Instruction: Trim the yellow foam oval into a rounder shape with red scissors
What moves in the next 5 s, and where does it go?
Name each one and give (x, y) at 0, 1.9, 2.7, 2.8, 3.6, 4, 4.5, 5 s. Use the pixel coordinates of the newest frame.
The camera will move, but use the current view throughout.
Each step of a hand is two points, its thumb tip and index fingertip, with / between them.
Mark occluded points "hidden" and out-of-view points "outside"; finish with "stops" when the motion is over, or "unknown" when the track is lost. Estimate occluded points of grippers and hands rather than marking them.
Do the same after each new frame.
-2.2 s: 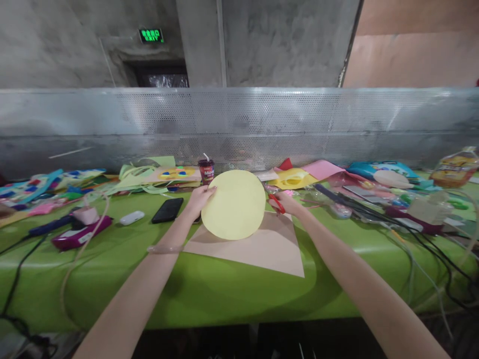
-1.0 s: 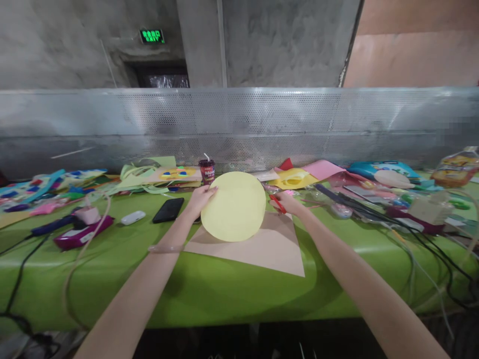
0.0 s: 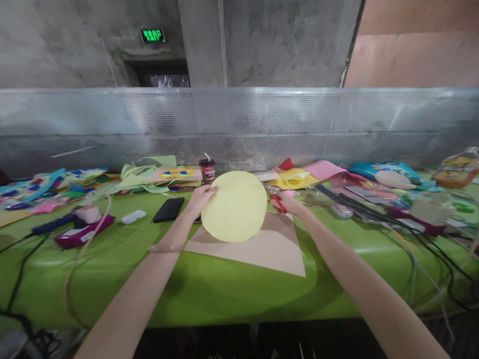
yellow foam oval: (234, 206) (231, 199) (236, 223) (237, 221) (238, 194) stops
left hand: (220, 188)/(220, 190) (215, 186)/(215, 188) (228, 196)/(228, 197) (228, 194)/(229, 195) (220, 188)/(220, 188) stops

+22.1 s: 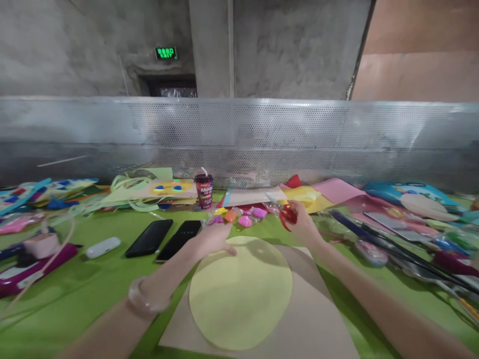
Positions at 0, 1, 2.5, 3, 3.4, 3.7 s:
yellow foam oval: (240, 292) (242, 247) (237, 227) stops
red-handled scissors: (287, 213) (288, 217) (290, 229) stops
left hand: (236, 252)/(232, 232) (230, 221)/(231, 219) (212, 204)/(212, 205) stops
right hand: (282, 217)/(286, 204) (275, 221)/(282, 218) (280, 226)/(284, 227) stops

